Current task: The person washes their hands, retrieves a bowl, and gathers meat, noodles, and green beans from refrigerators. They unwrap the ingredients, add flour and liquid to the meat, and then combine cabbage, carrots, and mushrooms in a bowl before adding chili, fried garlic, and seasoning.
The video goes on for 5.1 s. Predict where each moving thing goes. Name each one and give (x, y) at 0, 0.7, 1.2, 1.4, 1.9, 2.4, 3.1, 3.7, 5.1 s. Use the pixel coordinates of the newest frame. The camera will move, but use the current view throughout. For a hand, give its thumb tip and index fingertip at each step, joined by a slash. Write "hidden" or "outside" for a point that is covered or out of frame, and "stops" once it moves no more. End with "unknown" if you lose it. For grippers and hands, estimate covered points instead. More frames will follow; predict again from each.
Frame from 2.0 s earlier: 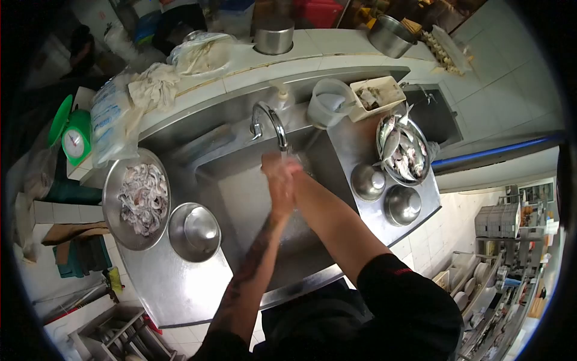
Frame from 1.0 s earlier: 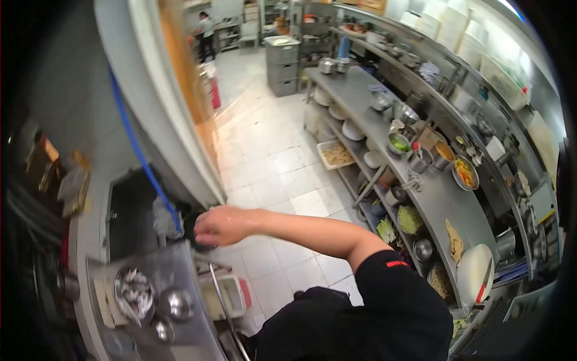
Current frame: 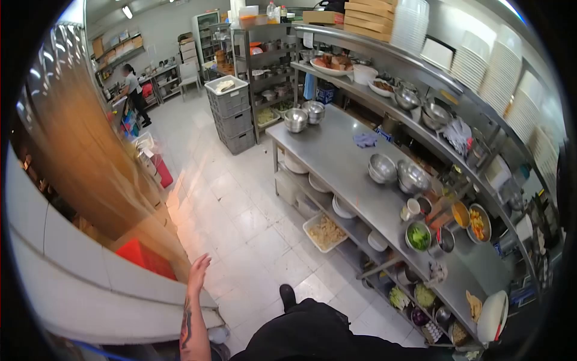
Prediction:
small steel mixing bowl: (314, 108) (314, 108) (314, 108) (314, 108) (314, 108) (314, 108) (315, 111) (315, 101) (328, 113)
left hand: (207, 258)/(206, 252) (209, 244)/(210, 243) (206, 166)/(209, 168) (219, 190)/(219, 193) (217, 155)/(218, 158) (224, 148)/(224, 150) (220, 163)/(219, 167) (226, 155)/(225, 158) (228, 143)/(228, 145)
right hand: (357, 336)/(359, 339) (316, 230)/(318, 230) (298, 226)/(300, 230) (305, 188)/(304, 193) (315, 135)/(317, 138) (320, 125)/(319, 131) (324, 112)/(329, 110) (325, 104)/(327, 105) (328, 123)/(333, 124)

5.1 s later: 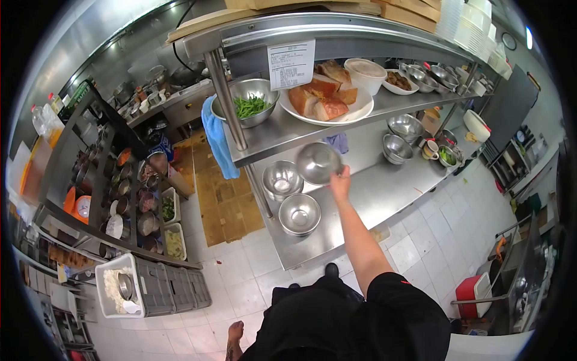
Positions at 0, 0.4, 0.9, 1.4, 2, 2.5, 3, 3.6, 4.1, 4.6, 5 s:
small steel mixing bowl: (318, 162) (355, 198) (355, 200) (355, 200) (359, 204) (457, 199) (466, 310) (513, 183) (515, 158) (495, 125) (484, 112)
left hand: (241, 322)/(243, 323) (256, 327)/(259, 328) (258, 307)/(258, 307) (265, 324)/(267, 328) (267, 283)/(266, 286) (357, 285)/(351, 286) (445, 196)/(441, 197) (481, 171)/(480, 171) (499, 148)/(498, 149) (493, 128)/(490, 128) (485, 114)/(482, 113)
right hand: (335, 173)/(338, 167) (357, 220)/(360, 216) (348, 241)/(350, 233) (350, 236)/(353, 231) (373, 208)/(377, 209) (464, 205)/(466, 205) (467, 312)/(465, 315) (514, 192)/(515, 194) (517, 166)/(517, 167) (498, 124)/(498, 125) (492, 83)/(492, 82)

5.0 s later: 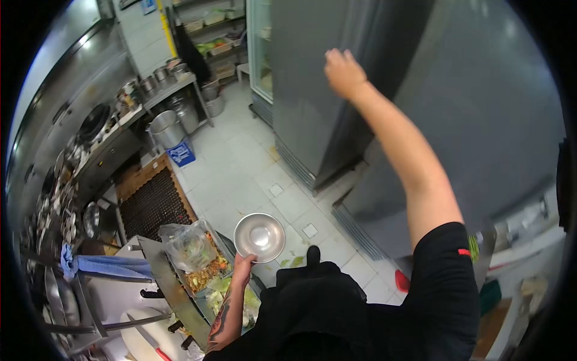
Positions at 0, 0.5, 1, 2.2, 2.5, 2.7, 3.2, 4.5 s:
small steel mixing bowl: (260, 237) (232, 210) (181, 115) hidden hidden hidden (188, 116) (175, 98)
solid grey freezer door: (311, 86) (307, 75) (217, 55) stops
glass refrigerator door: (261, 50) (261, 50) hidden hidden hidden hidden hidden (268, 17)
small bag of raw meat: hidden hidden hidden hidden hidden hidden (308, 86) (177, 97)
left hand: (253, 254)/(250, 245) (235, 219)/(238, 216) (195, 110)/(200, 109) (180, 96)/(184, 97) (181, 98)/(186, 99) (182, 100)/(188, 100) (203, 115)/(207, 113) (171, 100)/(172, 100)
right hand: (332, 75)/(332, 68) (297, 50)/(299, 48) (299, 64)/(299, 63) (355, 56)/(362, 51) (355, 55)/(363, 49) (351, 52)/(362, 48) (311, 87)/(323, 81) (301, 8)/(307, 6)

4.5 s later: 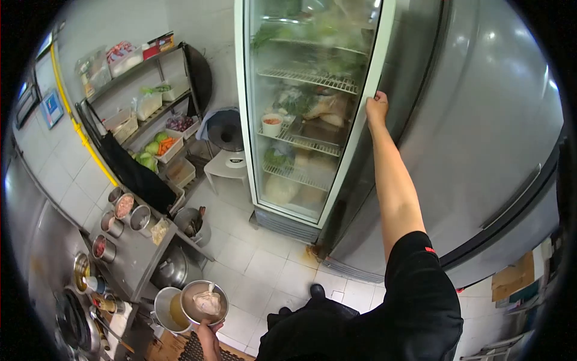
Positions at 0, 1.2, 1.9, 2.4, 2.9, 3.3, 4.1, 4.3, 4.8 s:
small steel mixing bowl: (204, 303) (144, 203) (144, 200) (162, 242) outside outside outside outside outside
glass refrigerator door: (311, 113) (179, 101) (179, 101) (179, 101) (228, 135) (255, 199) (325, 270) (325, 270) (266, 182)
small bag of raw meat: (207, 302) (146, 204) (145, 203) (165, 240) outside outside outside hidden hidden
bag of green beans: hidden (292, 63) (289, 52) (234, 209) (263, 268) (264, 257) (358, 354) outside (321, 358)
left hand: (209, 317)/(199, 307) (149, 212)/(149, 211) (146, 208)/(147, 207) (172, 248)/(172, 244) outside outside outside outside outside
right hand: (369, 95)/(373, 90) (280, 49)/(288, 38) (294, 56)/(297, 51) (226, 191)/(215, 179) (251, 254)/(247, 227) (259, 245)/(265, 220) (345, 358)/(332, 359) (337, 357)/(320, 352) (257, 244)/(275, 211)

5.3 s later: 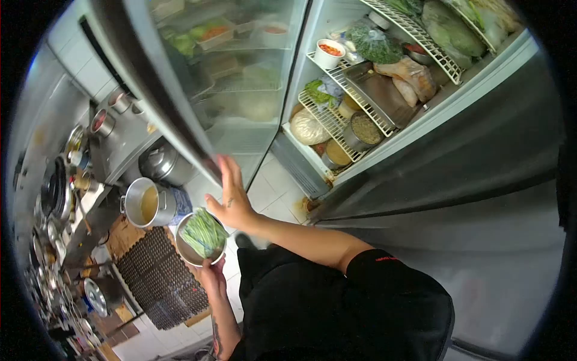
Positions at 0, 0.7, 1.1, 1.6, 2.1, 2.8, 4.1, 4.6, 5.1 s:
small steel mixing bowl: (200, 239) (163, 179) (168, 177) (180, 242) outside outside hidden hidden hidden
glass refrigerator door: (216, 86) (197, 90) (197, 90) (197, 90) (197, 90) hidden hidden hidden hidden
bag of green beans: (204, 234) (167, 173) (170, 169) (180, 233) outside outside hidden hidden hidden
bag of pale yellow noodles: hidden hidden hidden (336, 122) (246, 305) hidden outside hidden hidden
left hand: (210, 257)/(200, 247) (170, 195)/(172, 190) (177, 190)/(177, 186) (193, 258)/(188, 247) outside outside outside unknown
right hand: (210, 194)/(224, 153) (356, 98)/(364, 96) (361, 89)/(368, 87) (336, 130)/(343, 125) (254, 303)/(244, 299) outside unknown

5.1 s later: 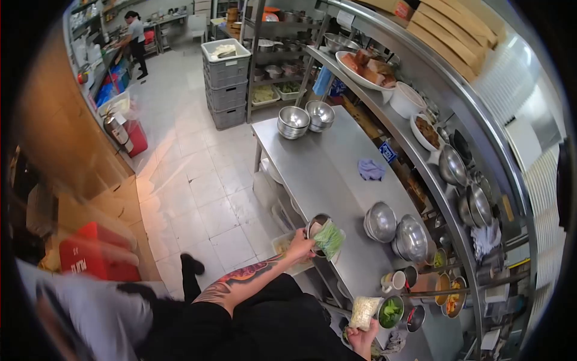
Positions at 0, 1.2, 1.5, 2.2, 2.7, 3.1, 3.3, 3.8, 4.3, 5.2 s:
small steel mixing bowl: (320, 236) (314, 175) stops
bag of green beans: (328, 239) (320, 176) stops
bag of pale yellow noodles: (364, 312) (312, 165) (312, 175) (305, 186) (298, 192) (295, 197) (294, 197) (303, 166) (311, 142) (300, 88)
left hand: (313, 240)/(308, 231) (292, 171)/(297, 172) (307, 85)/(314, 86) (332, 32)/(341, 18) (331, 32)/(341, 19) (331, 32)/(341, 19) (330, 32)/(341, 19) (306, 82)/(313, 80) (301, 121)/(307, 127) (293, 100)/(296, 97)
right hand: (373, 315)/(362, 309) (321, 168)/(311, 164) (320, 178)/(312, 174) (313, 191)/(306, 186) (305, 197)/(298, 191) (301, 203)/(296, 196) (301, 203)/(296, 195) (317, 173)/(310, 167) (323, 142)/(317, 140) (312, 88)/(313, 89)

